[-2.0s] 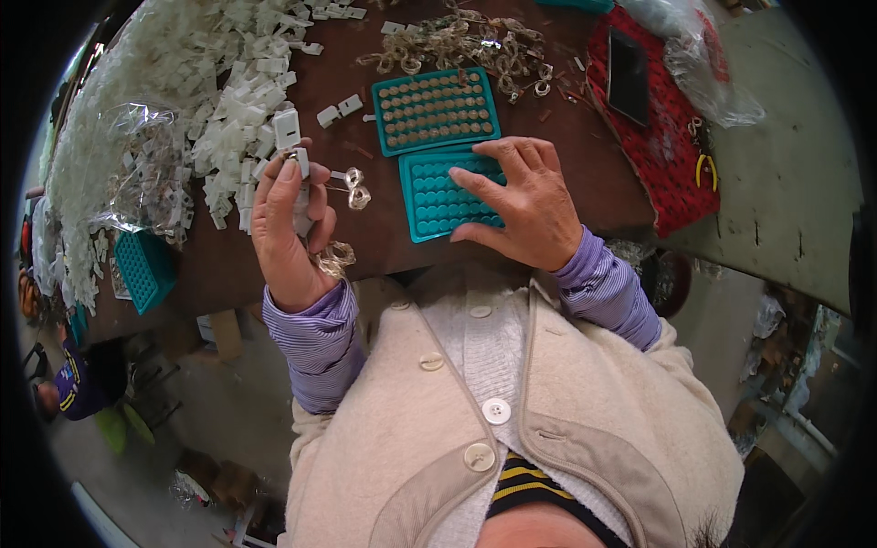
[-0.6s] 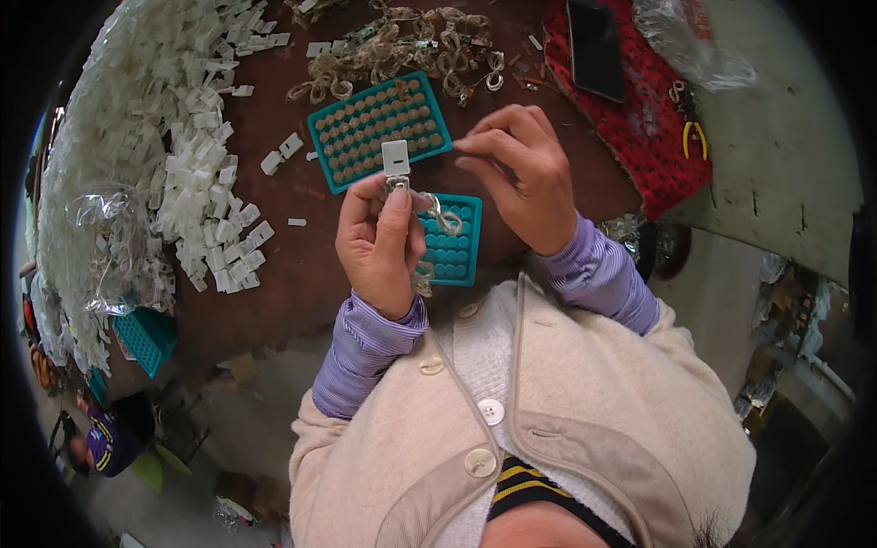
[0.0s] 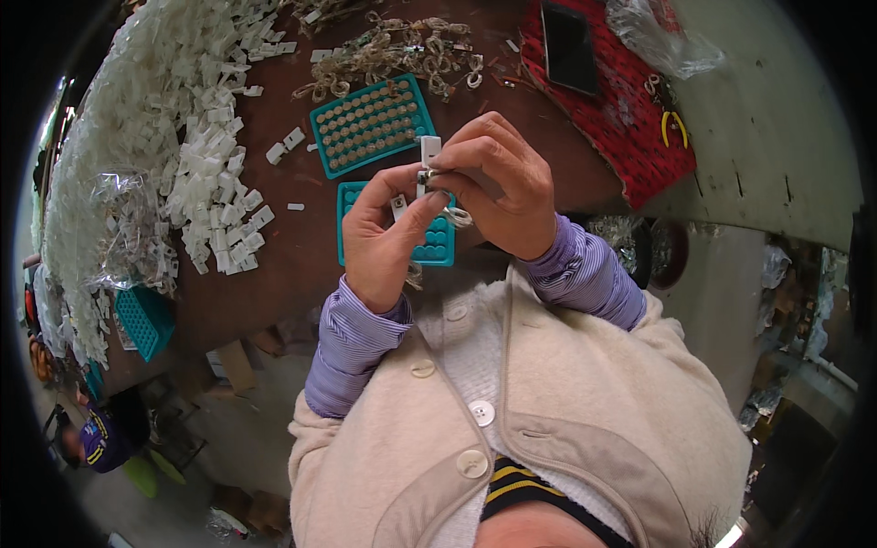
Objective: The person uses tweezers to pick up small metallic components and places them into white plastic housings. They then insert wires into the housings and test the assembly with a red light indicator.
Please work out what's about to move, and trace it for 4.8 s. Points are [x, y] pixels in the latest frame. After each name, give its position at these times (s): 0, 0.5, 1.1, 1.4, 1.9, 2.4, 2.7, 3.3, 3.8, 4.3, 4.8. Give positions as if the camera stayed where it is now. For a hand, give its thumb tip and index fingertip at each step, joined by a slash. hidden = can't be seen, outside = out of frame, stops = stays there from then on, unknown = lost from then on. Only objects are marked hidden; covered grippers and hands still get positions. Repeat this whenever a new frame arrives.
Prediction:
white housing with coiled light wire: [429, 167] [449, 172] [501, 173] [530, 158] [504, 149] [524, 154] [539, 138] [488, 135] [478, 167] [452, 153] [388, 163]
bunch of wired white housings: [407, 253] [415, 260] [472, 270] [492, 246] [465, 244] [494, 246] [505, 224] [468, 225] [448, 255] [441, 228] [382, 181]
left hand: [436, 197]/[429, 171] [440, 194]/[443, 179] [492, 176]/[489, 177] [519, 160]/[521, 162] [495, 158]/[497, 151] [517, 161]/[512, 156] [525, 140]/[525, 142] [478, 128]/[490, 114] [451, 158]/[469, 157] [430, 136]/[444, 149] [432, 152]/[421, 128]
right hand: [437, 178]/[443, 163] [470, 169]/[471, 148] [514, 198]/[531, 188] [540, 176]/[559, 166] [525, 166]/[534, 155] [536, 178]/[555, 167] [554, 169]/[566, 154] [609, 83]/[612, 82] [497, 154]/[511, 148] [482, 133]/[483, 125] [469, 127]/[472, 120]

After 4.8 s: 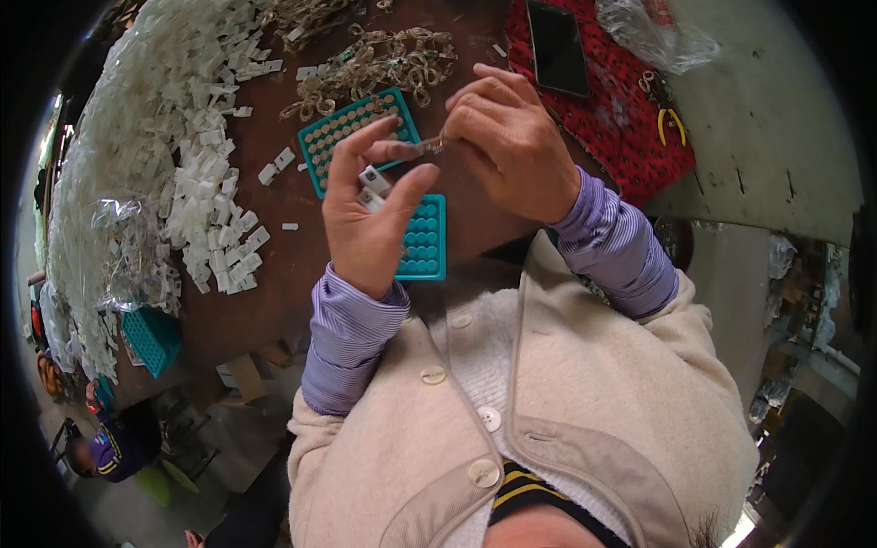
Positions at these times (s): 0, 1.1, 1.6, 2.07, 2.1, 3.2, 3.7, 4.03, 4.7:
white housing with coiled light wire: [374, 182] hidden [319, 243] [309, 245] [311, 246] hidden hidden hidden hidden
white hinged plastic housing: [275, 166] [283, 163] [345, 204] [341, 217] [342, 216] [353, 220] [373, 211] [346, 177] [335, 183]
coiled light wire: [433, 144] [396, 212] [370, 217] [363, 235] [361, 236] hidden [419, 251] [388, 199] [377, 201]
bunch of wired white housings: [370, 201] hidden [308, 268] [298, 266] [299, 267] [321, 278] [381, 306] [372, 283] [365, 280]
left hand: [418, 169]/[406, 145] [276, 175]/[266, 157] [355, 225]/[329, 210] [353, 239]/[328, 220] [353, 241]/[328, 222] [363, 250]/[344, 234] [377, 223]/[377, 219] [339, 192]/[349, 181] [332, 197]/[337, 190]
right hand: [454, 141]/[457, 134] [420, 201]/[420, 205] [381, 224]/[389, 224] [381, 245]/[392, 247] [381, 247]/[391, 249] [384, 254]/[377, 251] [413, 231]/[419, 226] [414, 169]/[420, 159] [416, 150]/[419, 141]

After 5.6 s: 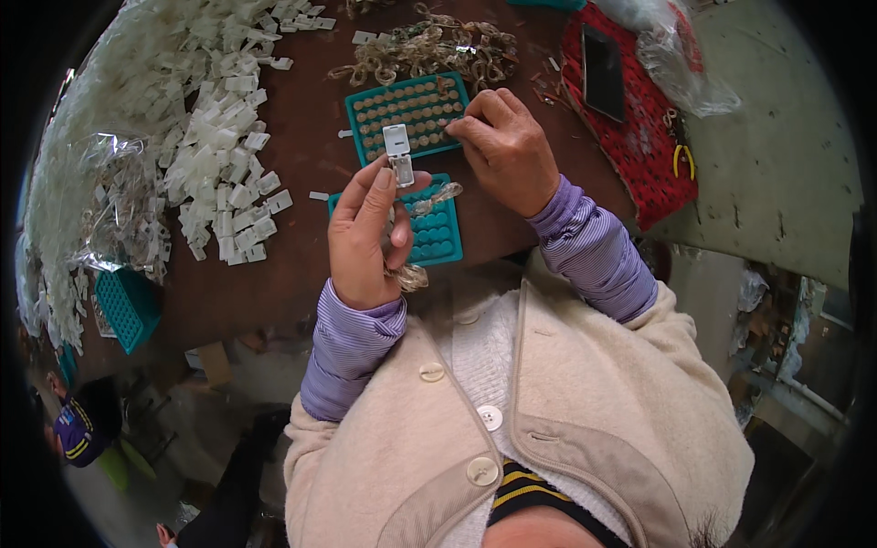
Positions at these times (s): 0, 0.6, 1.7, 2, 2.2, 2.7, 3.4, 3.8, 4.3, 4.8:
white hinged plastic housing: [399, 155] [466, 166] [481, 177] [480, 180] [486, 193] [557, 189] [563, 190] [533, 207] [515, 203] [431, 174]
coiled light wire: [436, 199] hidden [485, 224] [481, 245] [491, 233] [524, 202] [564, 164] [555, 206] [537, 230] [433, 229]
bunch of wired white housings: [408, 275] [421, 215] [434, 212] [433, 277] [437, 295] [516, 279] [518, 199] [492, 292] [468, 282] [466, 255]
left hand: [382, 172]/[395, 158] [473, 206]/[456, 169] [483, 201]/[471, 181] [468, 200]/[470, 187] [474, 204]/[480, 182] [545, 187]/[548, 192] [560, 209]/[561, 171] [524, 208]/[526, 176] [509, 210]/[510, 189] [399, 131]/[455, 168]
right hand: [468, 137]/[463, 131] [490, 188]/[492, 173] [498, 195]/[501, 186] [492, 176]/[495, 158] [508, 177]/[523, 171] [561, 211]/[588, 210] [606, 168]/[611, 165] [562, 203]/[567, 196] [528, 213]/[549, 211] [514, 70]/[517, 64]

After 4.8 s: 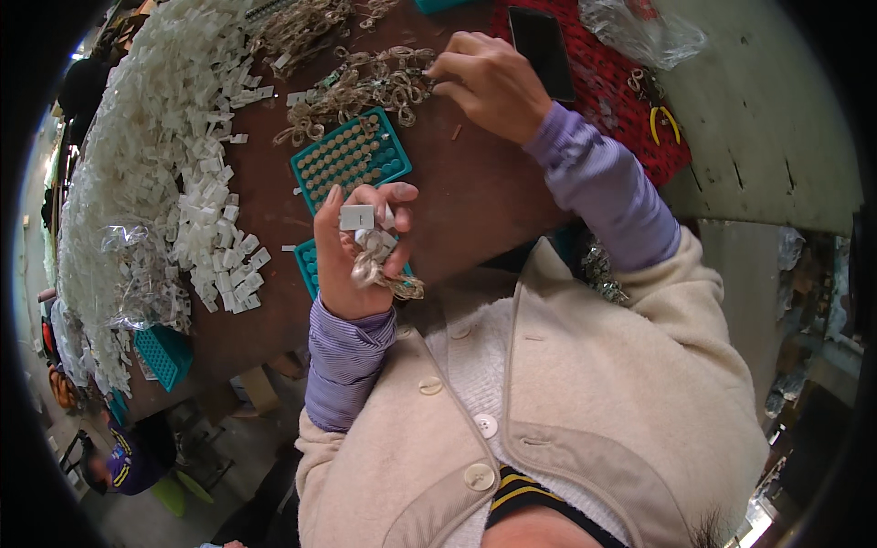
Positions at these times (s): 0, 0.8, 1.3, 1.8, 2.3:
white hinged plastic housing: [356, 218] [369, 254] [351, 273] [310, 308] [275, 341]
coiled light wire: [422, 79] [449, 232] [398, 230] [411, 216] [303, 294]
white hinged plastic housing: hidden hidden hidden [251, 283] [289, 299]
bunch of wired white housings: [403, 285] [376, 232] [354, 255] [308, 289] [268, 321]
left hand: [320, 188]/[376, 207] [411, 220]/[401, 207] [395, 240]/[377, 215] [257, 296]/[245, 285] [290, 300]/[275, 287]
right hand: [436, 84]/[438, 77] [436, 203]/[432, 166] [423, 234]/[426, 231] [431, 220]/[425, 217] [317, 287]/[317, 286]

